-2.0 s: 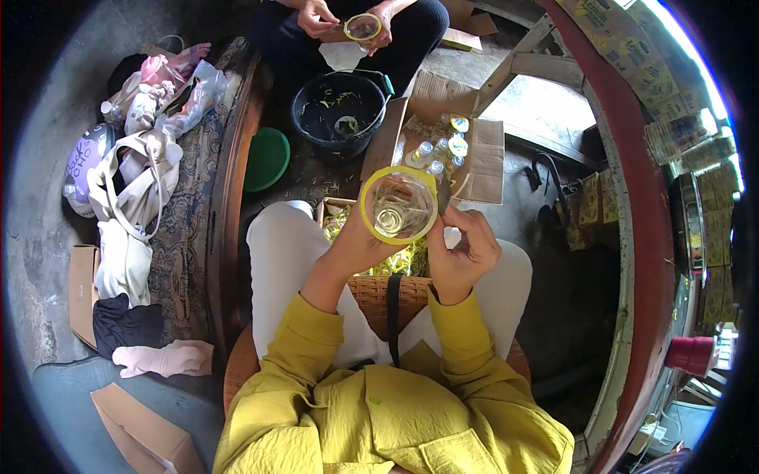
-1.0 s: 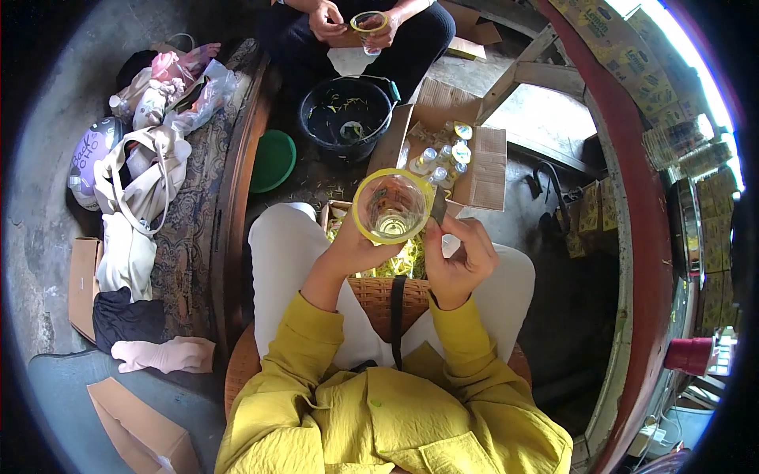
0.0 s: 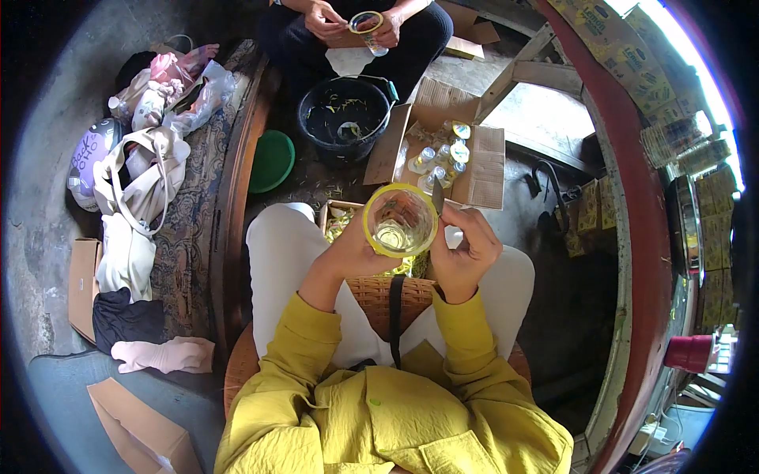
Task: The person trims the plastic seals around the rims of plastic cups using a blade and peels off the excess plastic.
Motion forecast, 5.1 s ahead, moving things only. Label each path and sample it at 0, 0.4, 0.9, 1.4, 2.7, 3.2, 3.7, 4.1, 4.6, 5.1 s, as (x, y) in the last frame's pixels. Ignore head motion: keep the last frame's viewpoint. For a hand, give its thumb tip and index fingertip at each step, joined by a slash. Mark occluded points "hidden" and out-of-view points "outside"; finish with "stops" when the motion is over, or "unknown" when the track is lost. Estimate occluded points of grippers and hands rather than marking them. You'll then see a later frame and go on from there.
clear plastic cup with yellow rim: (398, 222) (383, 206) (390, 212) (390, 214) (383, 202) (395, 206) (400, 200) (395, 195) (400, 199) (404, 204)
metal blade: (438, 198) (434, 204) (433, 205) (433, 200) (427, 216) (443, 206) (451, 196) (440, 195) (442, 191) (444, 188)
left hand: (411, 257)/(407, 192) (406, 238)/(387, 178) (409, 246)/(394, 183) (405, 251)/(397, 187) (407, 227)/(371, 175) (418, 229)/(386, 179) (420, 226)/(396, 180) (418, 220)/(390, 177) (418, 226)/(393, 180) (418, 231)/(401, 184)
right hand: (436, 217)/(444, 205) (430, 224)/(439, 212) (430, 222)/(438, 207) (430, 221)/(438, 209) (420, 229)/(430, 220) (432, 221)/(442, 211) (441, 213)/(452, 201) (433, 214)/(444, 202) (434, 212)/(445, 197) (440, 205)/(448, 191)

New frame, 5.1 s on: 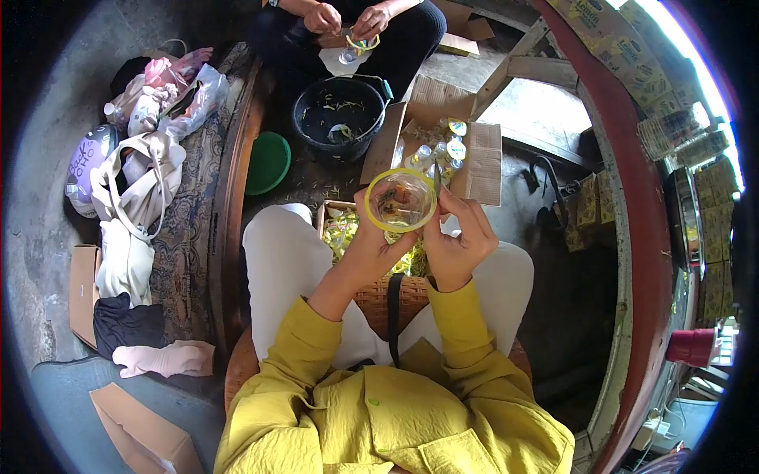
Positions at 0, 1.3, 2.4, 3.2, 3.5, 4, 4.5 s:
clear plastic cup with yellow rim: (398, 203) (396, 213) (389, 200) (401, 212) (389, 199) (398, 207) (394, 219)
metal blade: (438, 185) (433, 189) (433, 199) (444, 196) (444, 202) (441, 198) (433, 198)
left hand: (413, 229)/(394, 182) (410, 245)/(400, 186) (408, 230)/(386, 173) (416, 244)/(403, 185) (410, 229)/(389, 174) (413, 238)/(398, 180) (409, 253)/(403, 193)
right hand: (434, 203)/(442, 188) (432, 209)/(438, 198) (427, 216)/(436, 205) (436, 211)/(446, 199) (437, 214)/(446, 208) (434, 213)/(444, 201) (429, 216)/(438, 206)

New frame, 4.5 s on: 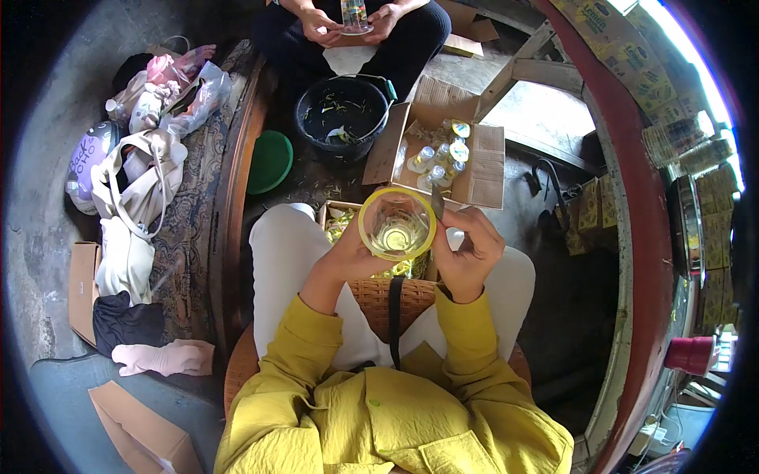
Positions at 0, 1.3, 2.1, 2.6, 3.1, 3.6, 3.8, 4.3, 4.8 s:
clear plastic cup with yellow rim: (397, 224) (379, 212) (346, 193) (371, 198) (396, 204) (405, 207) (406, 207) (365, 201) (362, 197)
metal blade: (438, 204) (442, 201) (415, 225) (414, 209) (438, 200) (446, 199) (452, 195) hidden hidden
left hand: (412, 259)/(407, 198) (402, 240)/(388, 191) (376, 214)/(351, 173) (405, 222)/(365, 174) (415, 238)/(382, 174) (424, 242)/(389, 178) (427, 242)/(393, 179) (396, 228)/(348, 174) (387, 211)/(350, 173)
right hand: (433, 222)/(442, 212) (436, 221)/(446, 213) (424, 237)/(420, 212) (416, 225)/(425, 208) (434, 219)/(446, 201) (441, 214)/(450, 199) (445, 212)/(457, 196) (402, 238)/(403, 229) (405, 250)/(405, 241)

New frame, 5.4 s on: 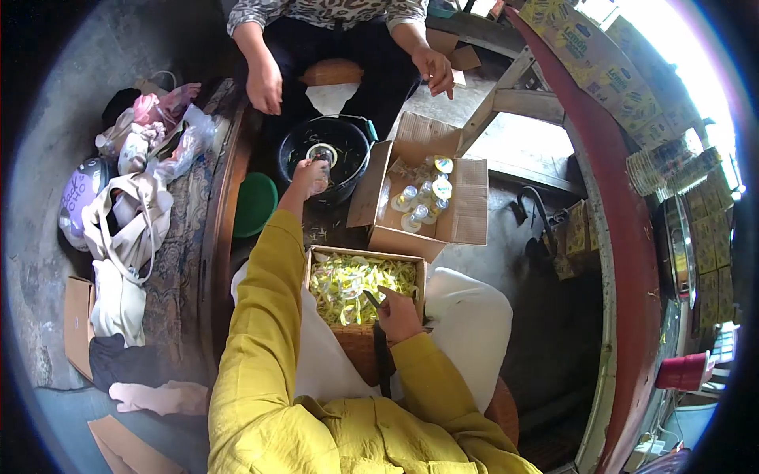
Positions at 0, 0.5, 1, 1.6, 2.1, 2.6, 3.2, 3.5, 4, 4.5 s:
clear plastic cup with yellow rim: (319, 167) (313, 179) (349, 164) (699, 97) (689, 124) (677, 141) (674, 145) stops
metal blade: (374, 300) (370, 298) (388, 296) (384, 311) (389, 299) (394, 297) (379, 292) (390, 298) (374, 300) (404, 283)
left hand: (328, 162)/(319, 162) (315, 186)/(303, 164) (334, 173)/(338, 168) unknown
right hand: (381, 308)/(380, 289) (378, 304)/(375, 288) (387, 306)/(393, 290) (384, 326)/(389, 308) (386, 315)/(391, 300) (393, 315)/(400, 299) (377, 309)/(382, 295) (390, 313)/(397, 299) (372, 309)/(377, 299) (405, 287)/(410, 275)

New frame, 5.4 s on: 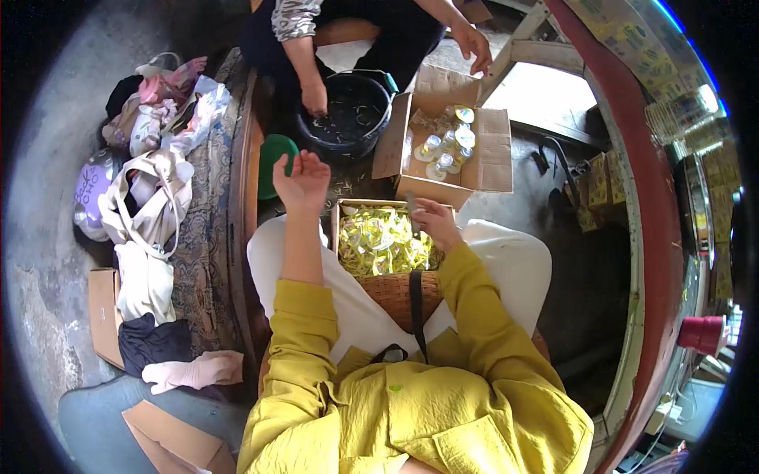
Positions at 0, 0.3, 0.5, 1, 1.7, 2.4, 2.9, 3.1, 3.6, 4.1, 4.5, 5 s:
metal blade: (413, 213) (458, 184) (453, 197) (450, 178) (474, 171) (475, 172) (477, 178) (479, 169) (509, 178) (521, 180) (518, 177) (523, 181)
plastic cup with yellow lemon seal: (439, 167) (439, 167) (439, 167) (439, 167) (439, 167) (439, 167) (439, 167) (439, 167) (439, 167) (442, 164) (442, 167) (446, 126)
left hand: (283, 155)/(293, 156) (294, 151)/(297, 153) (298, 151)/(302, 156) (358, 155)/(348, 144) (640, 153)/(614, 137) unknown
right hand: (416, 213)/(414, 200) (458, 182)/(454, 169) (456, 192)/(457, 187) (452, 179)/(451, 169) (481, 171)/(478, 159) (480, 173)/(477, 161) (484, 171)/(483, 162) (482, 169)/(482, 161) (509, 182)/(512, 173) (519, 186)/(528, 178) (515, 182)/(524, 174) (528, 184)/(529, 176)

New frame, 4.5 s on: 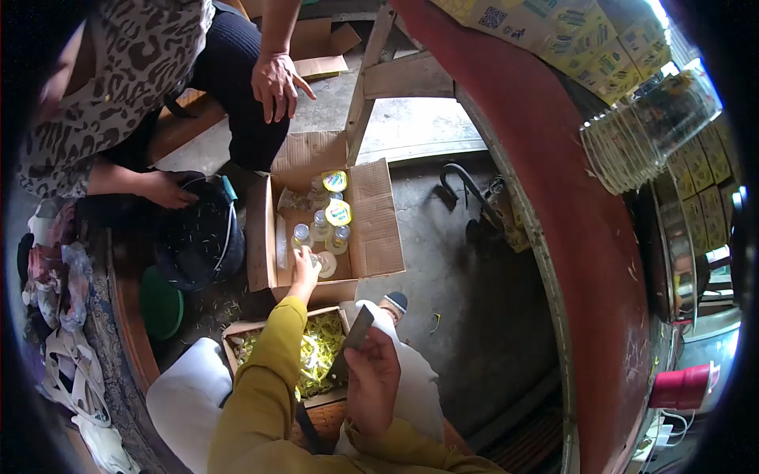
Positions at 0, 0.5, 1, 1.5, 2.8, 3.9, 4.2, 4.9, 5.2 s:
metal blade: (352, 340) (367, 334) (348, 334) (304, 348) (322, 436) (254, 458) (290, 413) (297, 412) (243, 444)
plastic cup with yellow lemon seal: (318, 262) (263, 267) (165, 387) (176, 387) (192, 374) (227, 384) (237, 374) (251, 372) (244, 396)
left hand: (318, 264)/(309, 250) (247, 305)/(255, 288) (200, 443)/(189, 389) (218, 425)/(190, 384) (236, 407)/(211, 370) (253, 406)/(227, 373) (264, 397)/(231, 361) (277, 397)/(244, 366) (270, 419)/(238, 387)
right hand: (347, 353)/(364, 328) (372, 343)/(379, 317) (348, 337)/(357, 318) (304, 351)/(309, 334) (326, 447)/(331, 415) (257, 466)/(248, 440) (291, 422)/(294, 389) (304, 429)/(309, 410) (270, 457)/(243, 450)

